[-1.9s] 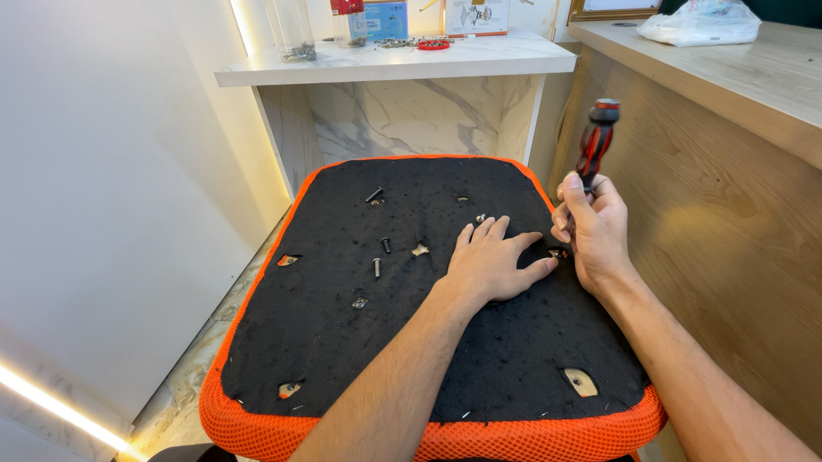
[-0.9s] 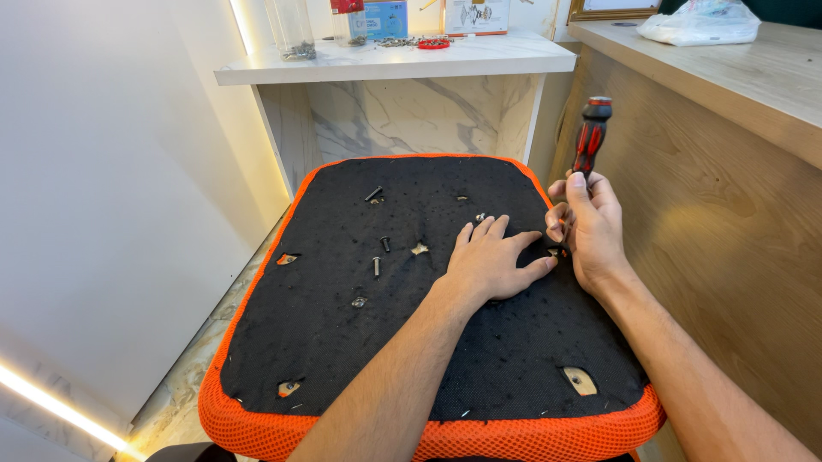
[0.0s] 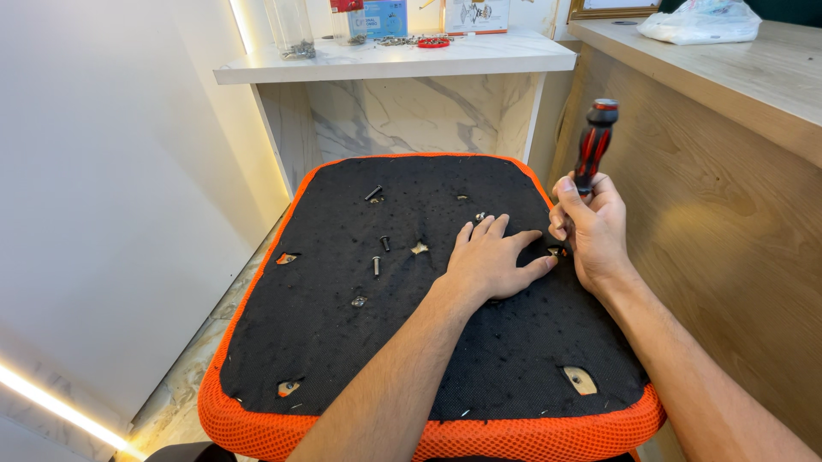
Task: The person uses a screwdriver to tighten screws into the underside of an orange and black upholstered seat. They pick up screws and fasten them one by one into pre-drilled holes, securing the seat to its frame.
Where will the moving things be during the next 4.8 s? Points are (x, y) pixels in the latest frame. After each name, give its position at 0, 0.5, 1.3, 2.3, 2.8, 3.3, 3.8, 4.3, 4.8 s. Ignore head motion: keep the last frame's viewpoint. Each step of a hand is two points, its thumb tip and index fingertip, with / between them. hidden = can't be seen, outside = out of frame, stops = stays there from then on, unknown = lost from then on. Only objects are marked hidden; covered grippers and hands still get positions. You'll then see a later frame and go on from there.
right hand: (568, 177)/(568, 179) (569, 177)/(564, 178) (594, 170)/(565, 175) (596, 173)/(581, 171) (590, 172)/(576, 174) (592, 173)/(579, 171) (591, 174)/(572, 174) (584, 175)/(571, 174) (593, 174)/(575, 173)

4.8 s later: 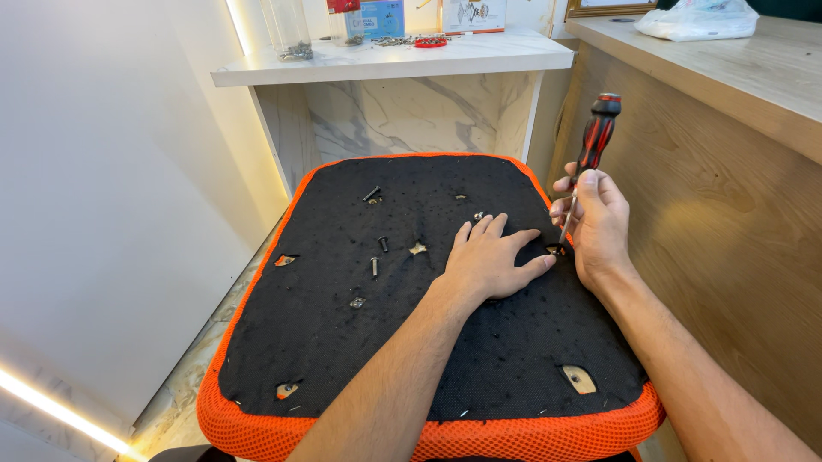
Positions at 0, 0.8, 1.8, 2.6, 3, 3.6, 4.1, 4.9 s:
red and black screwdriver: (587, 163) (605, 165) (610, 167) (574, 163) (588, 164) (594, 164) (599, 165) (590, 164)

